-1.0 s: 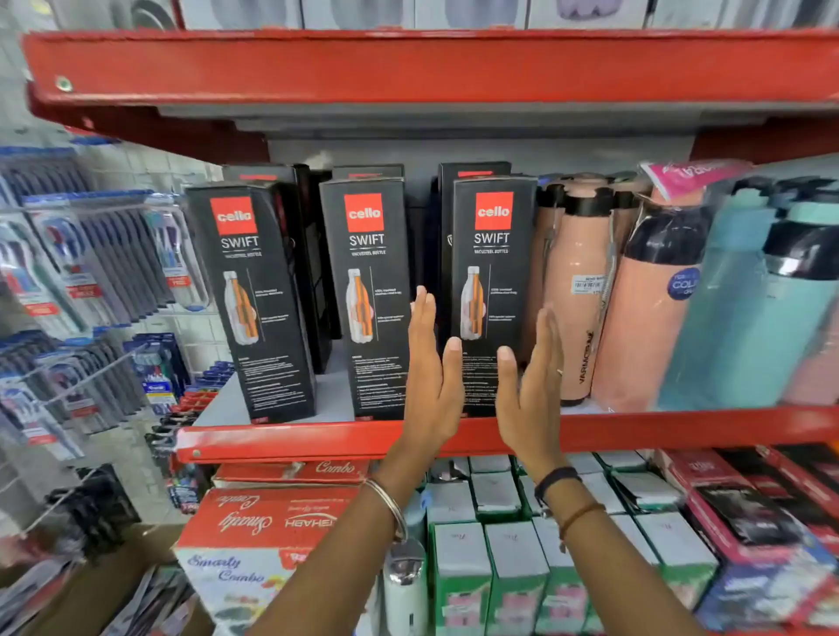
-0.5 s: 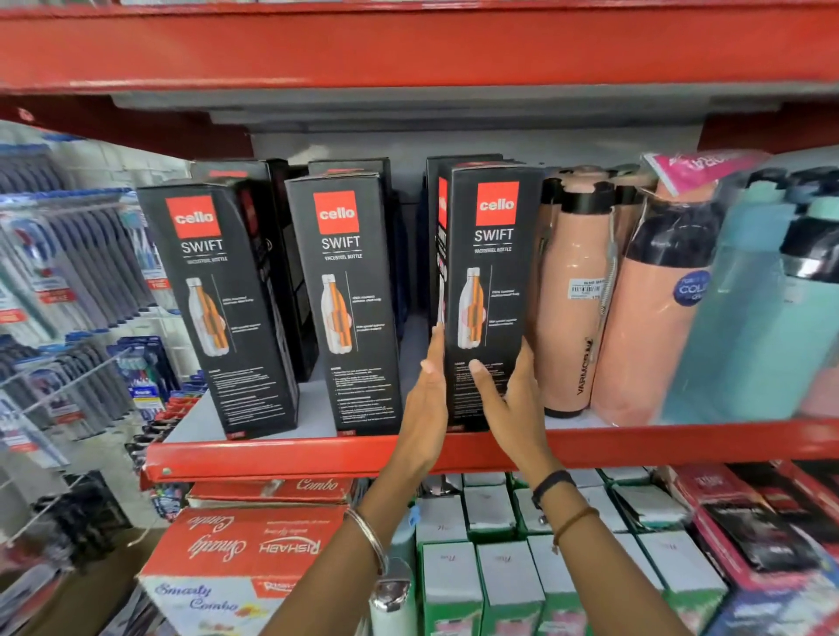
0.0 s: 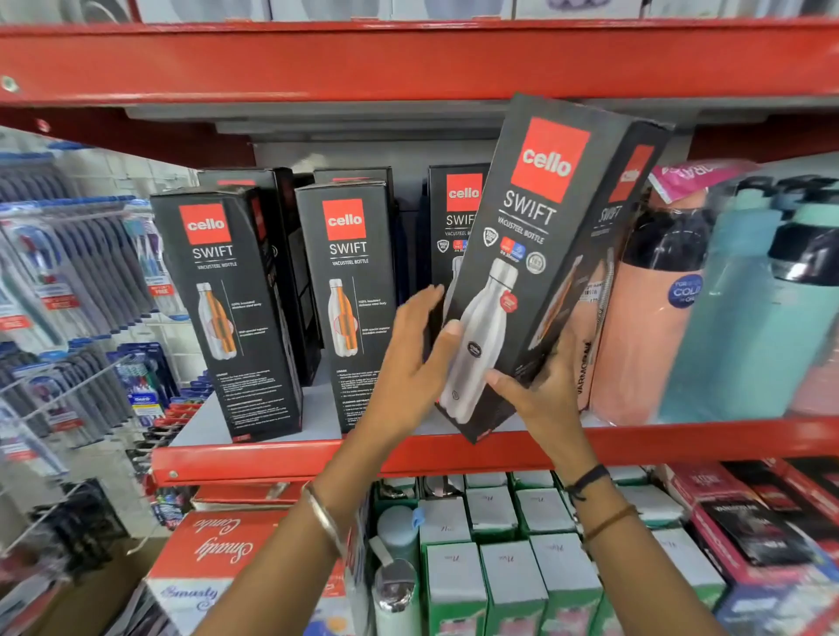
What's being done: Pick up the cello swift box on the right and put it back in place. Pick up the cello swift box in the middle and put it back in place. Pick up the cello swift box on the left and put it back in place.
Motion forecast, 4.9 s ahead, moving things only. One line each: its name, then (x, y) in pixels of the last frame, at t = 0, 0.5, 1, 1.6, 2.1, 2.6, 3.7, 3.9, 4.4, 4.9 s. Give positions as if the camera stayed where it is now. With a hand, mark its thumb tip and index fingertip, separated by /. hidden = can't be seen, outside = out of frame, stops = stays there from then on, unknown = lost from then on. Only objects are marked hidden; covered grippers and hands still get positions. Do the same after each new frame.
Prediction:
black Cello Swift bottle box: (544, 262) (487, 279) (484, 300) stops
black Cello Swift bottle box: (233, 313) (233, 313) (233, 313) (233, 313) (233, 313) (233, 313) (233, 313) (233, 313) (241, 312) (205, 274)
left hand: (457, 321)/(452, 289) (448, 335)/(440, 296) (449, 354)/(440, 307) (320, 347)/(310, 313) (278, 346)/(328, 329) (304, 337)/(319, 304) (300, 372)/(296, 332) (214, 380)/(198, 341) (222, 384)/(197, 337) (122, 398)/(158, 355)
right hand: (482, 372)/(529, 312) (474, 345)/(512, 290) (484, 359)/(507, 319) (378, 372)/(426, 324) (328, 383)/(408, 331) (340, 403)/(397, 321) (376, 381)/(390, 348) (265, 383)/(278, 341) (247, 379)/(275, 343) (181, 396)/(286, 309)

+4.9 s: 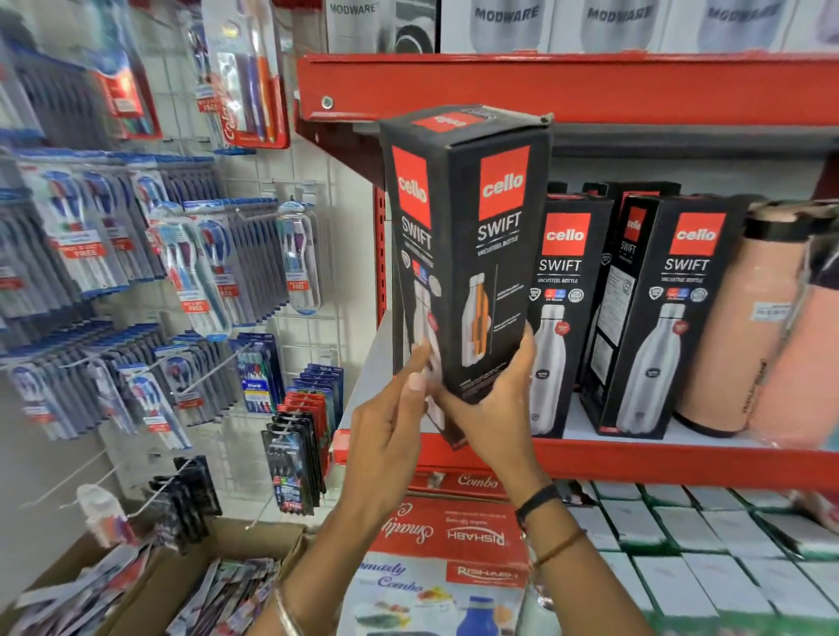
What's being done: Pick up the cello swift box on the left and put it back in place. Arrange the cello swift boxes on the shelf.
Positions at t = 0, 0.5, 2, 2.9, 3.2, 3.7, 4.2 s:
black Cello Swift bottle box: (465, 273) (428, 275) (424, 314) stops
left hand: (419, 378)/(435, 343) (401, 337)/(394, 302) (379, 373)/(387, 348) (512, 365)/(518, 339) (510, 380)/(511, 345) (656, 388)/(645, 354) (653, 355)/(644, 332)
right hand: (424, 381)/(512, 309) (427, 364)/(472, 296) (466, 386)/(451, 368) (608, 377)/(578, 361) (602, 382)/(579, 367) (729, 392)/(698, 359) (739, 367)/(692, 355)

